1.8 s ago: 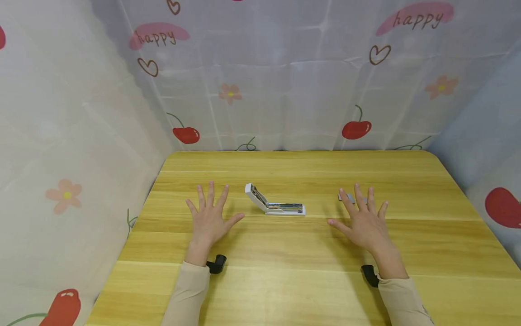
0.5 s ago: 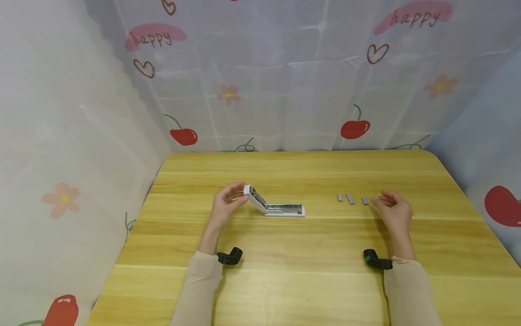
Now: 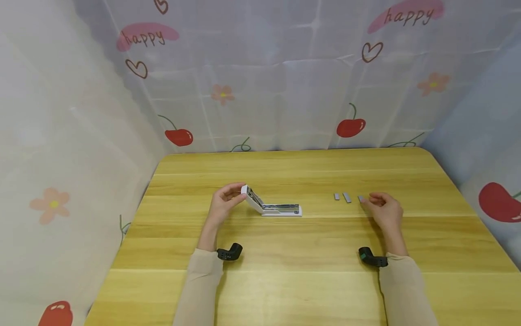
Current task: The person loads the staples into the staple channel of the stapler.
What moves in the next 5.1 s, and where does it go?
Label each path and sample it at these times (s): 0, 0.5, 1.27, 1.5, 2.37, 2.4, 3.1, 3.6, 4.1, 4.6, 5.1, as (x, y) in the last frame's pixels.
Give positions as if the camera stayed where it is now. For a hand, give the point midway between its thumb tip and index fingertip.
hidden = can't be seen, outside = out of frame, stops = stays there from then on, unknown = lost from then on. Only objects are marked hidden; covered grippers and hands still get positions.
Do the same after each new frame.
short silver staple strip: (361, 198) (360, 198) (360, 196) (361, 196) (355, 190) (354, 190) (317, 189) (294, 198) (283, 204) stops
right hand: (369, 197) (364, 199) (365, 199) (366, 198) (360, 190) (358, 190) (322, 191) (298, 199) (287, 204) stops

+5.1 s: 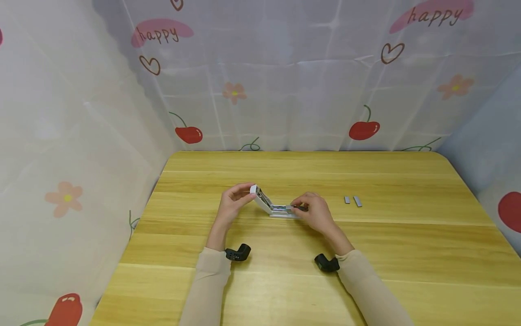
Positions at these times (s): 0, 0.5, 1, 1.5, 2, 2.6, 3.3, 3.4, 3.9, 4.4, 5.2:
long silver staple strip: (357, 201) (357, 201) (357, 201) (357, 201) (357, 201) (358, 202) (358, 204) (358, 204) (357, 204) (358, 202) (343, 197)
right hand: (293, 208) (292, 209) (292, 209) (321, 200) (361, 198) (364, 202) (362, 206) (362, 206) (363, 206) (365, 204) (348, 199)

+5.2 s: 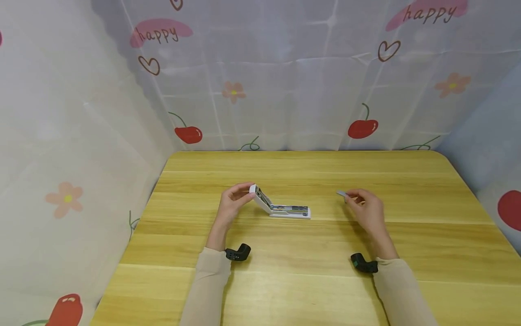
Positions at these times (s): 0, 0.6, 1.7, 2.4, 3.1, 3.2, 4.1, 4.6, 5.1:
long silver staple strip: (343, 194) (317, 196) (298, 207) (296, 207) (293, 207) (293, 208) hidden hidden hidden
right hand: (348, 196) (323, 198) (304, 207) (301, 208) (298, 208) (298, 209) (333, 196) (356, 195) (349, 199)

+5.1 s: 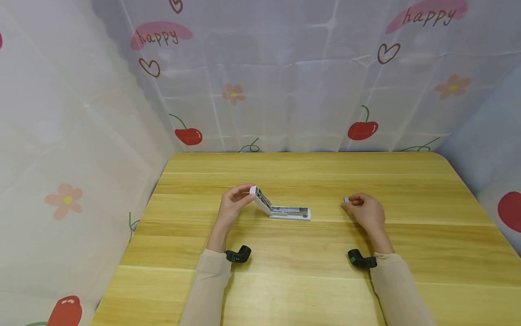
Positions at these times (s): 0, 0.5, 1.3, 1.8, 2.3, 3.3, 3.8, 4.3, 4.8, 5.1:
short silver staple strip: (346, 200) (346, 200) (345, 198) (343, 195) (337, 196) (310, 202) (306, 205) (304, 208) stops
right hand: (349, 201) (350, 202) (349, 199) (347, 196) (341, 196) (315, 202) (310, 206) (308, 209) stops

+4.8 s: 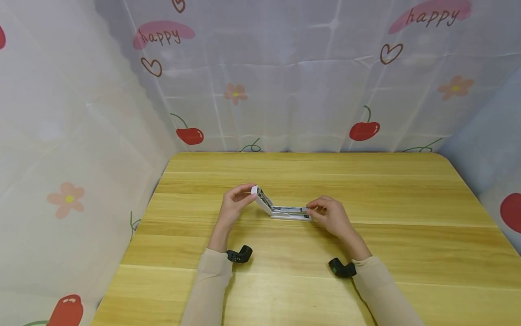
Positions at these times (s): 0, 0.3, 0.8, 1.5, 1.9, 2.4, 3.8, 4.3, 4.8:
white stapler: (281, 210) (281, 210) (281, 210) (281, 210) (281, 210) (281, 210) (290, 208) (294, 208) (294, 210)

